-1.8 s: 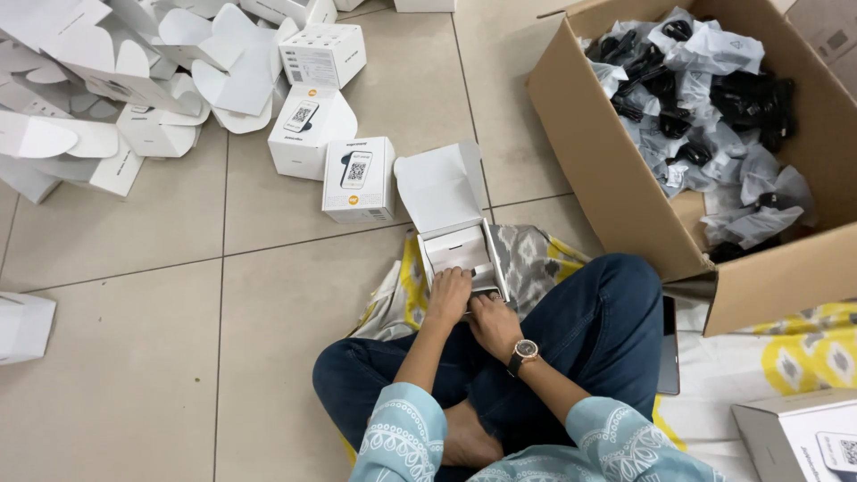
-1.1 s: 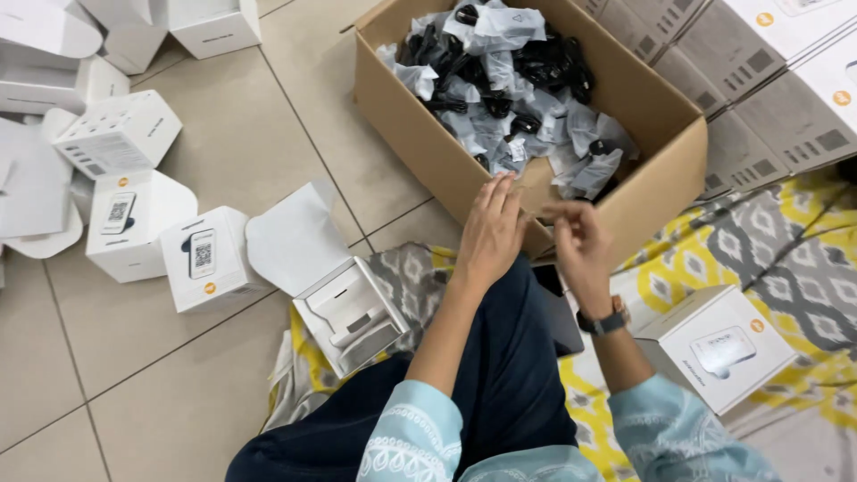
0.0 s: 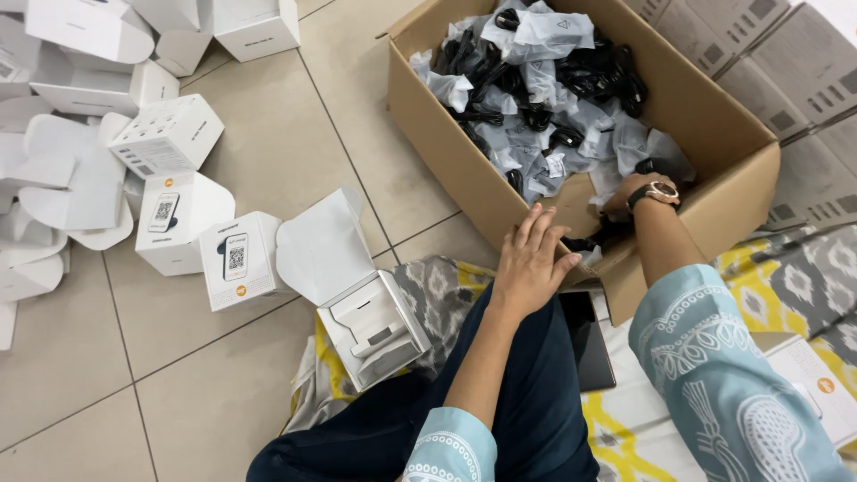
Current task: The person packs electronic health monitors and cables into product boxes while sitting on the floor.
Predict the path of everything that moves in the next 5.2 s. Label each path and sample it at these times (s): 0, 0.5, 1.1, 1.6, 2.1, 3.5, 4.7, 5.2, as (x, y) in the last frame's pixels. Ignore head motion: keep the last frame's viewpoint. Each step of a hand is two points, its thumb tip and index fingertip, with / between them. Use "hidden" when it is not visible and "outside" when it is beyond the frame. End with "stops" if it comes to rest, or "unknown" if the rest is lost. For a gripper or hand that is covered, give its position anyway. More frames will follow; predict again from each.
coiled black cable: hidden (604, 158) (442, 298) (367, 332) (396, 298) stops
small item in translucent pouch: (609, 185) (593, 193) (448, 339) (429, 367) (414, 364) (391, 356) (395, 367) (395, 362)
left hand: (578, 256)/(562, 229) (580, 256)/(564, 227) (399, 322)/(412, 308) (312, 385)/(285, 373) (376, 382)/(350, 359) (370, 375)/(358, 366) (380, 364)/(378, 363) (414, 383)/(373, 360)
right hand: (605, 210)/(632, 196) (584, 192)/(599, 188) (445, 301)/(425, 313) (437, 328)/(410, 354) (408, 343)/(392, 347) (412, 338)/(414, 335) (399, 378)/(399, 358) (398, 369)/(403, 345)

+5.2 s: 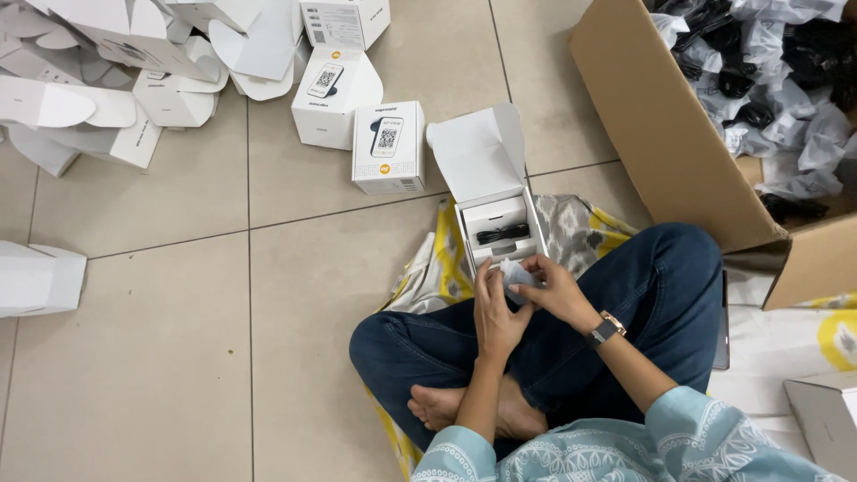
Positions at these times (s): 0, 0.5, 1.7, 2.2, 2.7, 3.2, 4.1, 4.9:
white product box with QR picture: (501, 230) (495, 235) (484, 237) stops
small item in translucent pouch: (516, 278) (496, 244) (490, 241) hidden hidden hidden hidden hidden
left hand: (534, 302)/(500, 268) (501, 258)/(485, 226) (500, 273)/(493, 266) (491, 232)/(481, 230) (505, 278)/(498, 226) (499, 269)/(493, 221) (497, 259)/(501, 220) (459, 186)/(423, 175)
right hand: (515, 288)/(522, 268) (512, 274)/(518, 234) (514, 274)/(531, 227) (509, 272)/(534, 226) (517, 275)/(536, 224) (519, 273)/(534, 233) (510, 271)/(536, 221) (511, 268)/(527, 226)

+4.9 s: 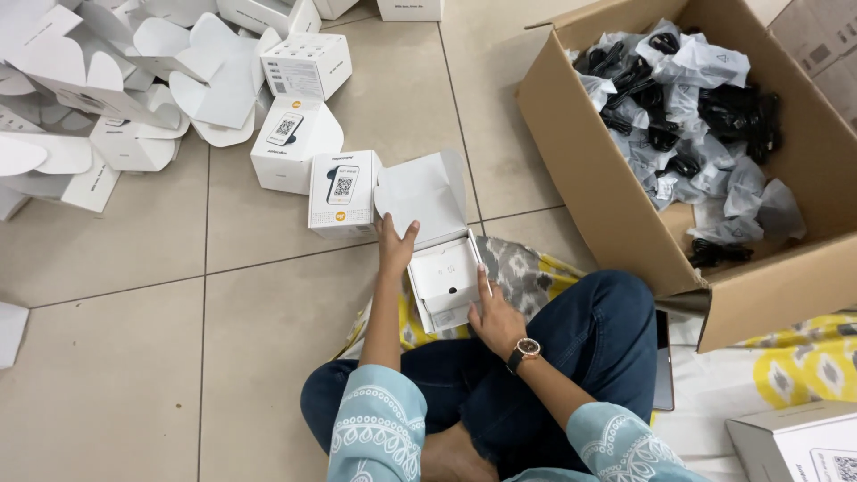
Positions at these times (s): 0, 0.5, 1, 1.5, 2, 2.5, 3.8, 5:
white product box with QR picture: (446, 277) (459, 278) (459, 280) (446, 296) (449, 285) (447, 284) (445, 278) outside
left hand: (421, 226)/(387, 214) (445, 307)/(422, 289) (446, 320)/(436, 306) (397, 336)/(389, 332) (448, 316)/(432, 315) (465, 328)/(426, 317) (433, 312)/(421, 312) outside/(849, 470)
right hand: (471, 307)/(486, 265) (480, 294)/(516, 259) (493, 303)/(492, 297) (511, 334)/(501, 337) (475, 292)/(492, 289) (474, 294)/(493, 290) (468, 308)/(485, 299) outside

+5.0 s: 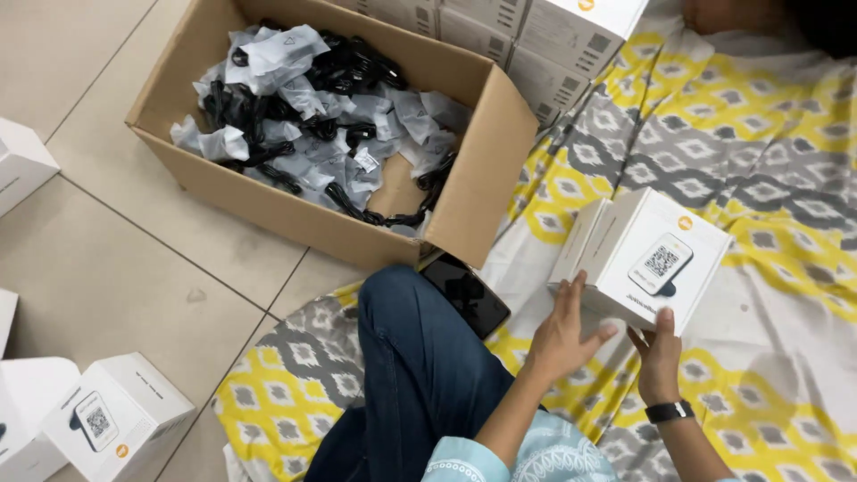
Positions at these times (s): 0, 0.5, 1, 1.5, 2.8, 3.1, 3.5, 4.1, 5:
white product box with QR picture: (656, 261) (595, 244) stops
white product box with QR picture: hidden outside outside outside (264, 425) (272, 422) (289, 416) (256, 462) (272, 421)
left hand: (617, 330)/(577, 271) (492, 354)/(480, 328) outside outside (271, 477)/(278, 456) (282, 468)/(296, 446) (333, 467)/(351, 449) outside/(322, 472) (286, 424)/(249, 414)
right hand: (670, 310)/(645, 304) (589, 283)/(623, 257) outside outside (290, 395)/(307, 382) (298, 402)/(320, 385) (303, 395)/(325, 368) outside (314, 470)/(304, 440)

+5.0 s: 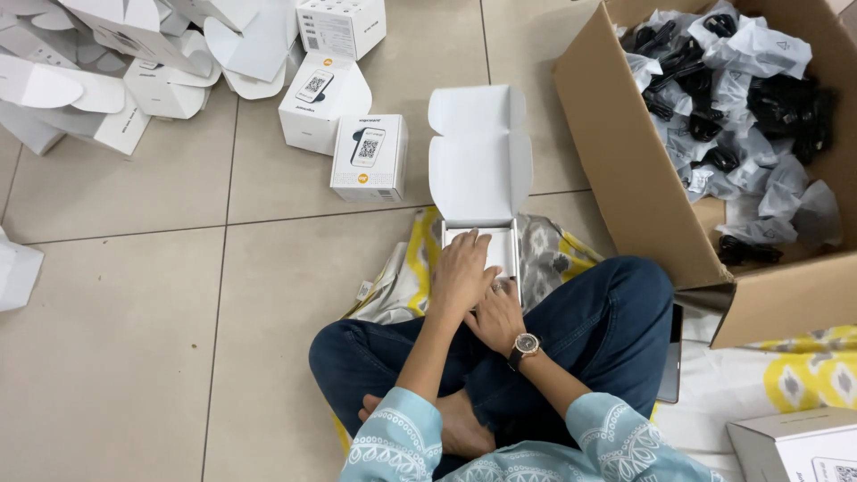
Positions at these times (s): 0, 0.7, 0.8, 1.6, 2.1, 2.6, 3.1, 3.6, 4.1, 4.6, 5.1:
coiled black cable: hidden hidden hidden hidden hidden hidden hidden (742, 179) (815, 121) (536, 265) (465, 253)
small item in translucent pouch: hidden (765, 224) (765, 224) (765, 224) (765, 224) (746, 191) (746, 195) (756, 180) (768, 160) (542, 308) (521, 278)
left hand: (501, 267)/(485, 234) (481, 276)/(479, 265) (479, 286)/(477, 285) (479, 286)/(480, 278) (675, 227)/(686, 195) (735, 232)/(719, 225) (741, 236)/(730, 223) (735, 239)/(724, 226) (741, 245)/(733, 230) (530, 284)/(522, 278) (480, 309)/(457, 277)
right hand: (461, 312)/(471, 289) (460, 314)/(476, 301) (466, 315)/(478, 308) (469, 318)/(479, 316) (610, 323)/(590, 317) (752, 190)/(749, 185) (722, 218)/(724, 207) (722, 201)/(736, 191) (818, 135)/(816, 133) (545, 270)/(539, 262) (518, 280)/(518, 266)

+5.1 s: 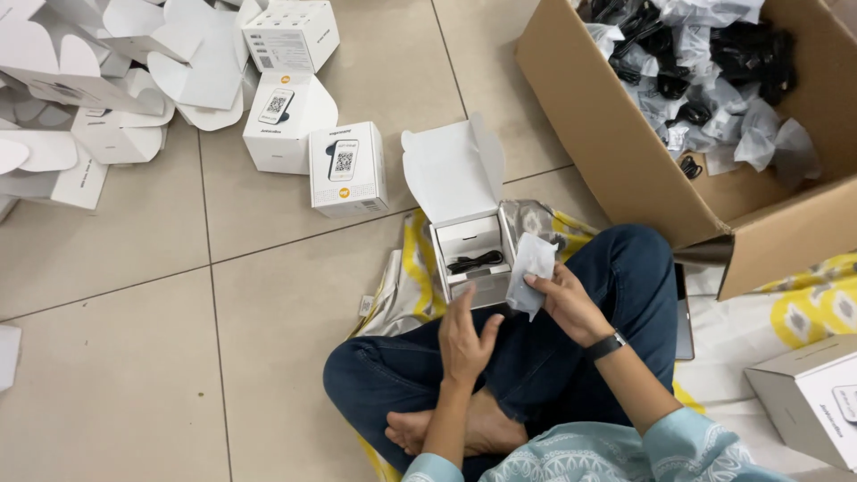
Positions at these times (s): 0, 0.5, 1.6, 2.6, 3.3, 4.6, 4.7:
small item in translucent pouch: (532, 273) (487, 278) (473, 283) (475, 261) (475, 260) hidden hidden
left hand: (499, 314)/(470, 285) (490, 312)/(475, 299) (484, 301)/(452, 267) (475, 273)/(472, 243) (474, 265)/(457, 243) (464, 248)/(453, 245) (467, 247)/(454, 231)
right hand: (530, 276)/(526, 262) (490, 299)/(488, 289) (501, 293)/(504, 250) (496, 296)/(503, 254) (496, 296)/(501, 253) (486, 297)/(514, 237) (488, 296)/(511, 237)

